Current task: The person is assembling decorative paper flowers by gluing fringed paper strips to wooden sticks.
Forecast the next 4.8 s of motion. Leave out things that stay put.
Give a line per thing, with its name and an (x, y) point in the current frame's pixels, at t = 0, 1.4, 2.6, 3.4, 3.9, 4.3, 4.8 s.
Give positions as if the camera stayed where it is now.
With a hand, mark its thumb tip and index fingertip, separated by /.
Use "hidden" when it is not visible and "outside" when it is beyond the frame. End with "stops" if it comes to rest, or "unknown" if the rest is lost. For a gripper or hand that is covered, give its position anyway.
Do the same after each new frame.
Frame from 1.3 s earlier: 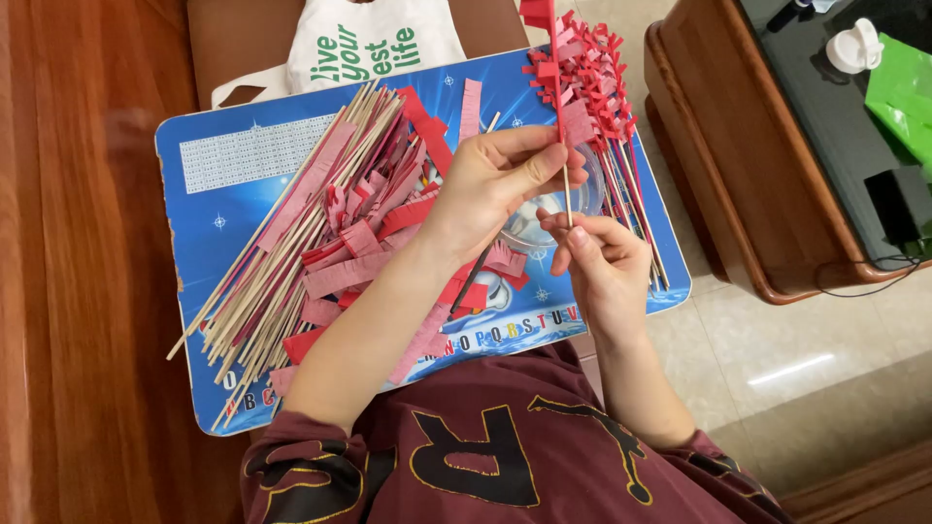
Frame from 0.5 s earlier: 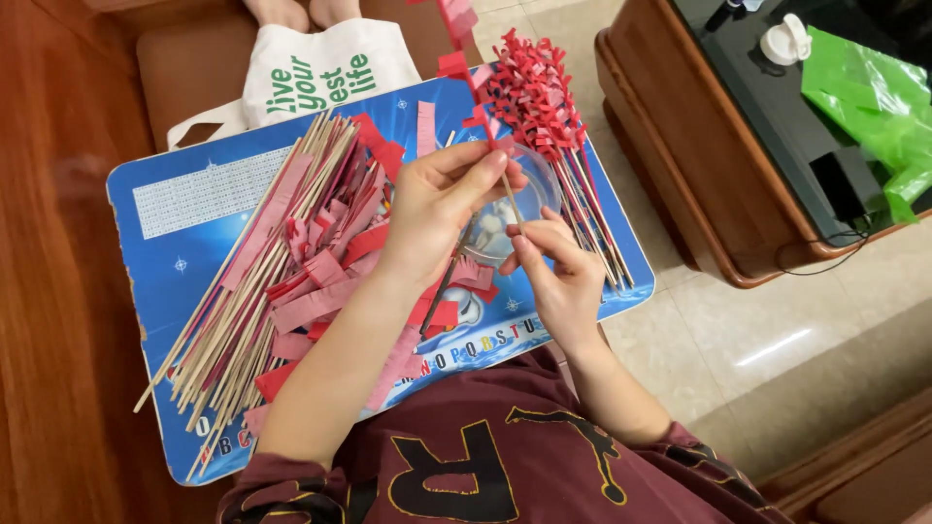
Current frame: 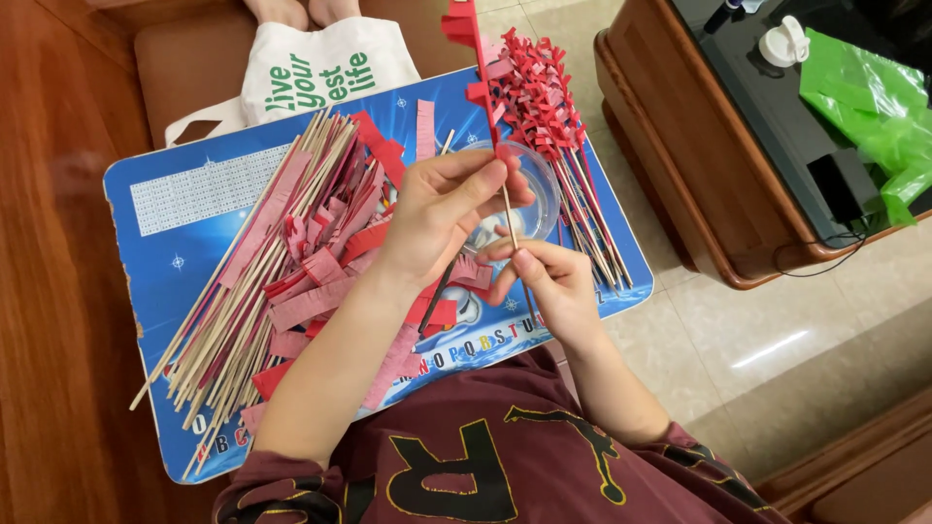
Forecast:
stick wrapped in red and pink paper fringe: (497, 146) (476, 151) (492, 141) (551, 141) (540, 132) hidden hidden
left hand: (490, 169)/(511, 160) (469, 158)/(482, 150) (481, 162)/(494, 155) (326, 96)/(338, 87) (300, 169)/(302, 170) (295, 166)/(296, 160) (299, 121)/(304, 106)
right hand: (519, 253)/(490, 255) (499, 250)/(505, 242) (498, 255)/(496, 252) (585, 203)/(595, 200) (575, 202)/(576, 199) (520, 220)/(519, 211) (429, 183)/(421, 173)

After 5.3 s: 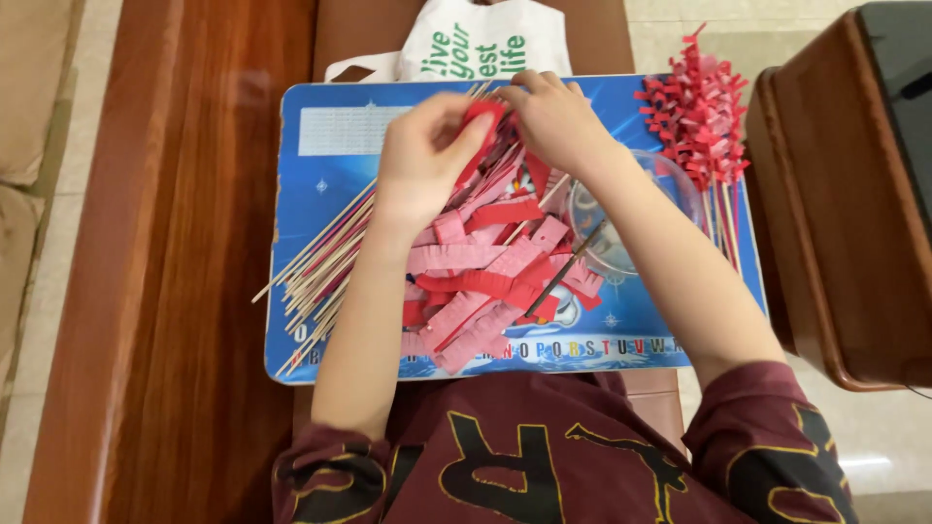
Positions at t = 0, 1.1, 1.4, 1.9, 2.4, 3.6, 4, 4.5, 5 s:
thin wooden stick with a red side: hidden (486, 144) (515, 112) (523, 106) hidden (850, 172) (679, 187) (644, 153) (717, 271)
red and pink fringed paper strip: (478, 128) (460, 186) (453, 186) (444, 192) (424, 191) (541, 161) (526, 160) (546, 164) (555, 161)
left hand: (491, 123)/(492, 116) (475, 178)/(470, 174) (473, 185)/(469, 181) (448, 184)/(444, 180) (425, 187)/(425, 177) (560, 115)/(562, 102) (540, 136)/(543, 121) (554, 128)/(556, 103) (561, 139)/(552, 97)
right hand: (518, 117)/(510, 96) (533, 112)/(529, 114) (596, 20)/(578, 26) (619, 18)/(583, 31) outside (656, 193)/(658, 187) (578, 185)/(581, 184) (570, 186)/(566, 178) (710, 157)/(687, 118)

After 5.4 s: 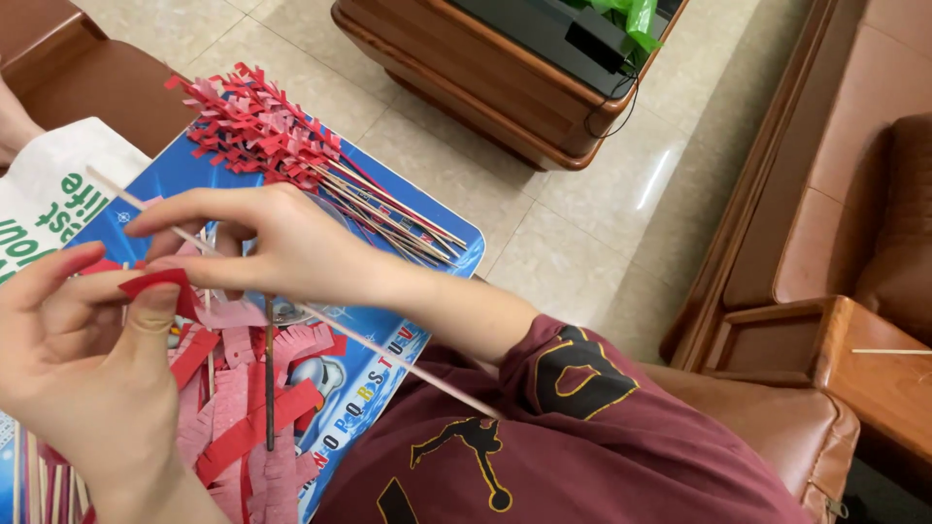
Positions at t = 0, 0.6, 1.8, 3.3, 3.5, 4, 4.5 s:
thin wooden stick with a red side: (296, 301) (324, 306) (363, 268) (329, 306) (325, 309) (311, 289) (310, 292)
red and pink fringed paper strip: (167, 288) (175, 230) (200, 242) (260, 230) (257, 232) (239, 231) (243, 232)
left hand: (172, 283)/(97, 260) (204, 256)/(179, 246) (171, 248)/(180, 230) (222, 252)/(231, 221) (222, 252)/(231, 227) (179, 243)/(182, 221) (185, 247)/(190, 222)
right hand: (180, 277)/(143, 232) (208, 242)/(183, 202) (331, 242)/(308, 221) (302, 277)/(283, 258) (301, 280)/(282, 264) (298, 282)/(289, 268) (301, 283)/(299, 266)

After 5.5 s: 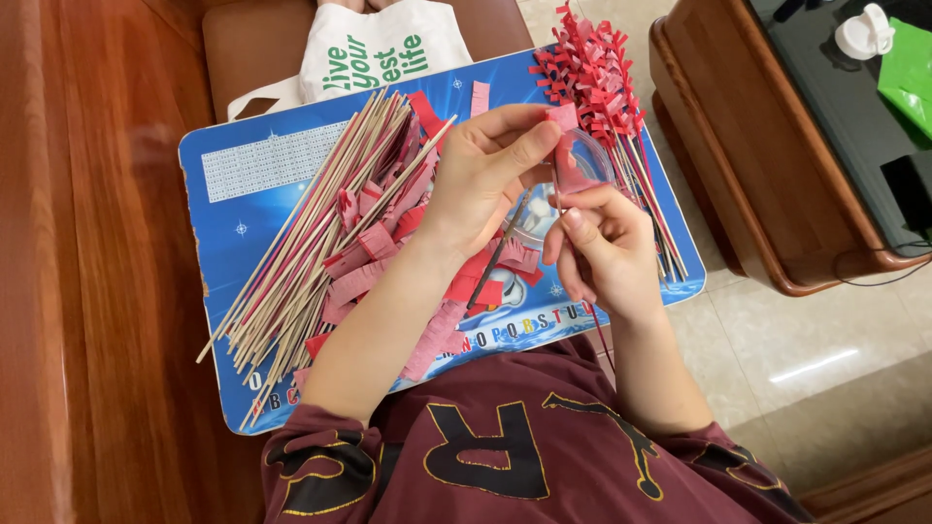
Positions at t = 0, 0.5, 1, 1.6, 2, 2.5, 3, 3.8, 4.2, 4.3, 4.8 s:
thin wooden stick with a red side: (574, 250) (557, 211) (565, 199) (565, 193) (559, 185) (539, 169) (542, 170) (535, 176) (540, 168) (544, 168) (550, 156)
red and pink fringed paper strip: (568, 148) (542, 133) (567, 130) (555, 131) (540, 106) (519, 109) (539, 114) (534, 128) (532, 108) (537, 104) (549, 100)
left hand: (542, 131)/(557, 112) (510, 102)/(522, 90) (540, 116)/(550, 90) (533, 129)/(545, 118) (521, 117)/(532, 102) (487, 99)/(495, 91) (511, 105)/(524, 90) (502, 103)/(522, 90) (509, 111)/(529, 102) (516, 114)/(533, 102) (526, 120)/(552, 109)
right hand: (577, 210)/(559, 202) (550, 217)/(558, 202) (565, 206)/(568, 193) (561, 200)/(561, 185) (555, 197)/(564, 174) (559, 209)/(561, 191) (550, 212)/(551, 196) (556, 229)/(555, 217) (559, 224)/(556, 212) (561, 222)/(558, 210) (572, 219)/(564, 210)

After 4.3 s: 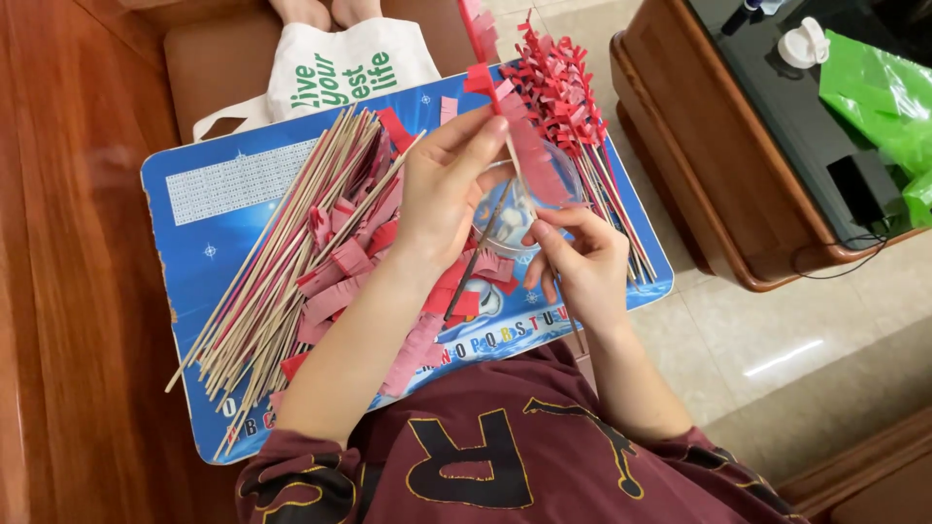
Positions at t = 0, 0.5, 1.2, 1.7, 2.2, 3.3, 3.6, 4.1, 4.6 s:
thin wooden stick with a red side: (521, 178) (526, 165) (514, 165) (523, 158) (528, 157) (513, 151) (519, 151) (526, 153) (512, 154)
red and pink fringed paper strip: (513, 116) (524, 112) (502, 107) (520, 106) (521, 109) (503, 103) (508, 100) (512, 101) (500, 99)
left hand: (493, 126)/(509, 114) (503, 132)/(527, 121) (490, 120)/(500, 106) (501, 127)/(523, 121) (513, 137)/(537, 135) (496, 125)/(507, 114) (506, 132)/(522, 122) (516, 141)/(527, 133) (502, 134)/(513, 122)
right hand: (540, 229)/(536, 217) (551, 226)/(542, 217) (531, 226)/(538, 218) (538, 227)/(536, 217) (551, 223)/(542, 226) (540, 225)/(535, 209) (544, 223)/(537, 207) (551, 219)/(541, 202) (573, 200)/(555, 186)

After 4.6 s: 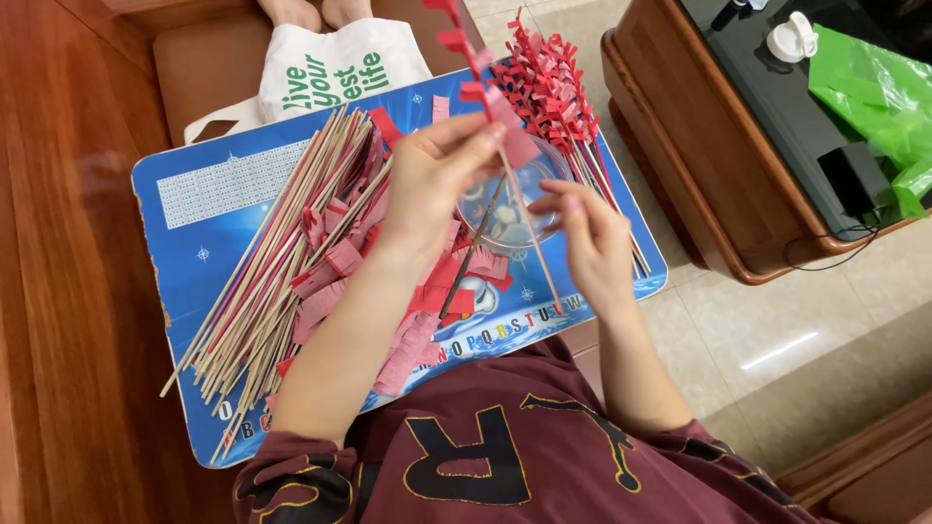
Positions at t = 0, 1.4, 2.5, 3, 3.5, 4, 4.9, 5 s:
thin wooden stick with a red side: (501, 153) (502, 154) (495, 137) (502, 123) (525, 134) (543, 163) (532, 160) (534, 158)
red and pink fringed paper strip: (488, 99) (487, 98) (460, 77) (472, 63) (500, 64) (528, 99) (513, 102) (516, 100)
left hand: (490, 133)/(501, 121) (493, 132)/(501, 124) (499, 144)/(501, 135) (509, 150)/(518, 143) (532, 158)/(542, 154) (536, 169)/(551, 168) (528, 163)/(543, 154) (529, 166)/(546, 157)
right hand: (562, 198)/(545, 185) (578, 203)/(564, 173) (533, 220)/(546, 196) (541, 221)/(550, 204) (557, 220)/(554, 209) (562, 212)/(544, 211) (547, 222)/(541, 223) (551, 223)/(541, 226)

